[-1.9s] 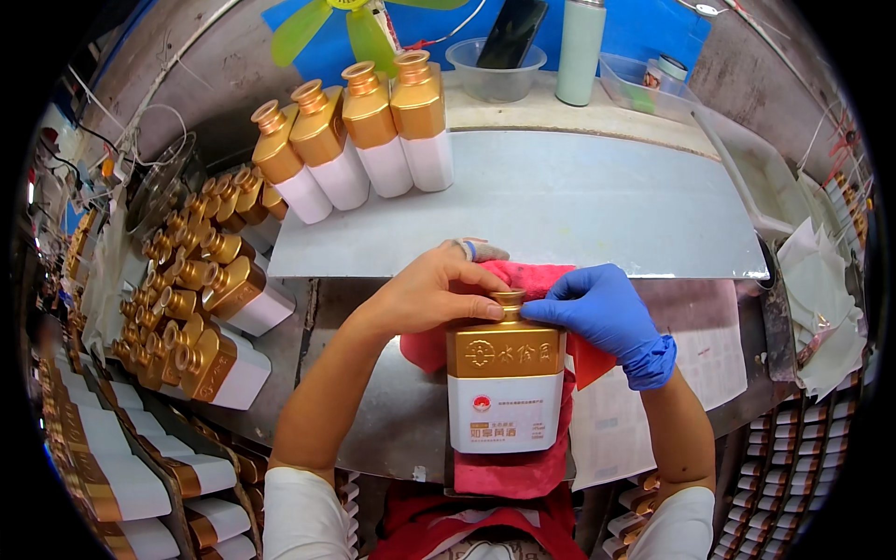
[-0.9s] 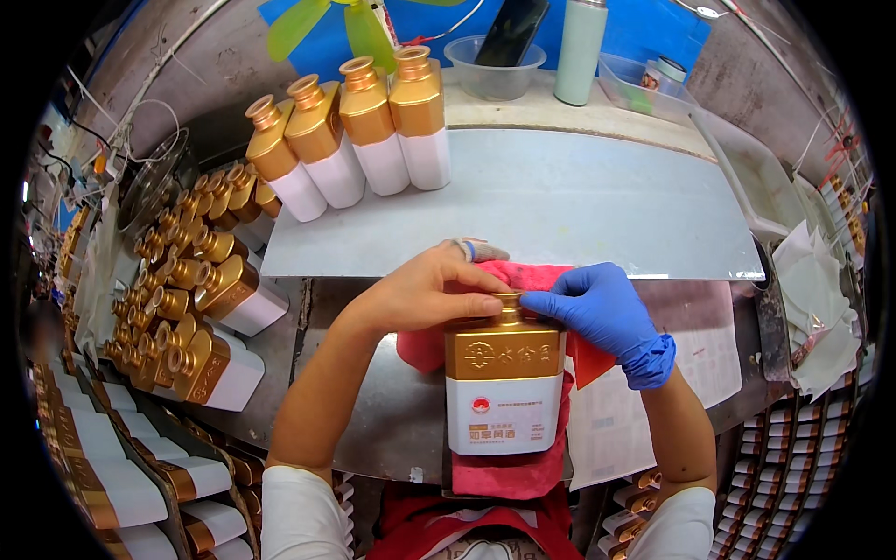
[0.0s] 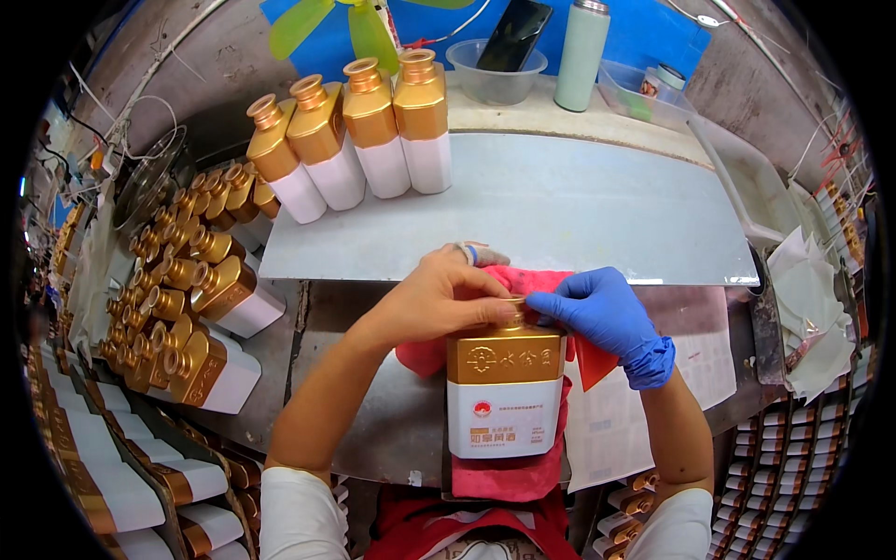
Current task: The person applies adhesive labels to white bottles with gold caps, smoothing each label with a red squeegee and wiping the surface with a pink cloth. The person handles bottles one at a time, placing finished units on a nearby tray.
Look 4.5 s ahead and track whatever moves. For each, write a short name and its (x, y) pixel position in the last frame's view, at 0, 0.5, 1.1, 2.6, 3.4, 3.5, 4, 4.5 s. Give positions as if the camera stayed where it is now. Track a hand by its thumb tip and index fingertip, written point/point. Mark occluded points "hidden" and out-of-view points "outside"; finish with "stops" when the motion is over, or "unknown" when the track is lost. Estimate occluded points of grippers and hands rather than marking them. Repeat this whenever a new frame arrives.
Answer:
left hand: (506, 316)/(505, 305) (502, 325)/(510, 302) (501, 322)/(506, 304) (508, 322)/(499, 311) (491, 325)/(503, 302) (491, 326)/(502, 303) (485, 321)/(508, 297) (491, 316)/(506, 296)
right hand: (530, 301)/(549, 317) (530, 305)/(547, 315) (531, 308)/(549, 319) (528, 310)/(549, 317) (523, 320)/(549, 321) (522, 321)/(549, 320) (529, 311)/(548, 318) (528, 317)/(557, 321)

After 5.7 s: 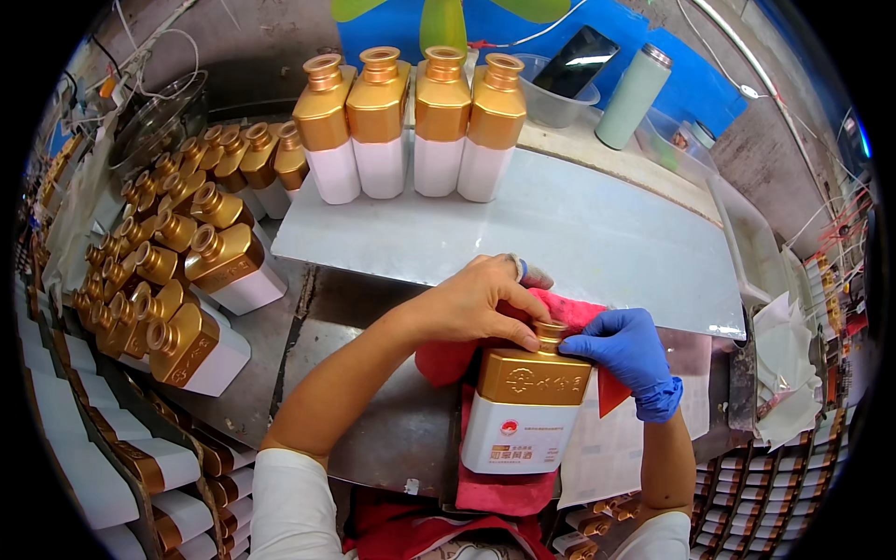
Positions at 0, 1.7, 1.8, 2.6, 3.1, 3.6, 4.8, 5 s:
white bottle with gold top and red label: (525, 406) (525, 407) (525, 407) (525, 405) (515, 402) (525, 410) (534, 456) (529, 453)
red squeegee: (612, 389) (610, 391) (610, 392) (601, 453) (562, 462) (616, 366) (642, 463) (639, 474)
left hand: (533, 343)/(546, 322) (527, 342)/(536, 324) (526, 342)/(536, 324) (520, 341)/(529, 326) (523, 338)/(532, 320) (510, 349)/(528, 331) (513, 410)/(520, 376) (571, 532)/(570, 497)
right hand: (563, 346)/(580, 351) (560, 342)/(578, 351) (560, 342)/(578, 352) (604, 378)/(597, 333) (569, 386)/(577, 312) (575, 345)/(547, 342) (586, 418)/(576, 392) (590, 421)/(585, 399)

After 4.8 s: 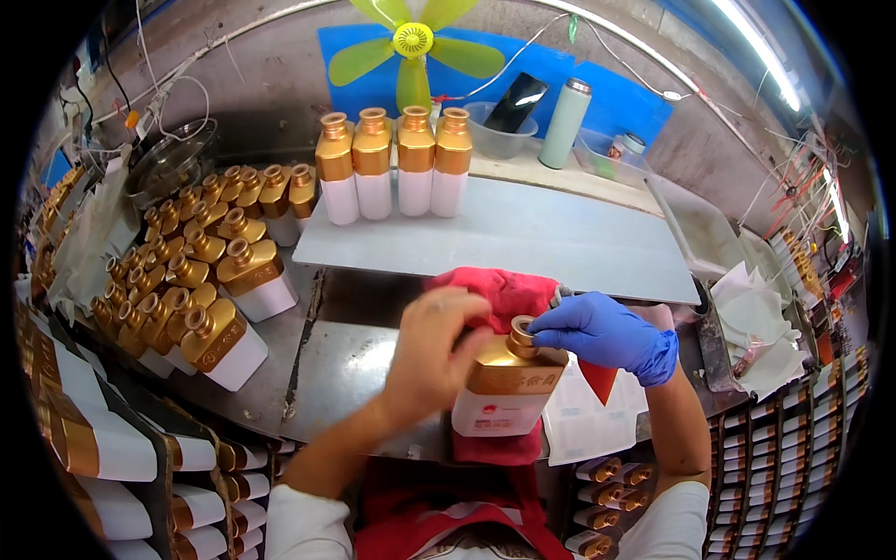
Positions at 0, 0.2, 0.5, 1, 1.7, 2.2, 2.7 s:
white bottle with gold top and red label: (508, 384) (504, 380) (496, 387) (519, 406) (518, 391) (509, 361) (509, 378)
red squeegee: (599, 378) (600, 389) (592, 409) (601, 433) (596, 408) (603, 397) (632, 393)
left hand: (484, 339)/(483, 310) (558, 455)/(543, 408) (587, 449)/(551, 397) (522, 353)/(523, 340) (493, 409)/(494, 366) (551, 431)/(551, 375) (563, 422)/(565, 368)
right hand: (541, 344)/(531, 329) (546, 347)/(540, 334) (541, 359)/(538, 344) (546, 389)/(542, 377) (540, 357)/(530, 350) (547, 343)/(539, 338) (584, 362)/(561, 354)

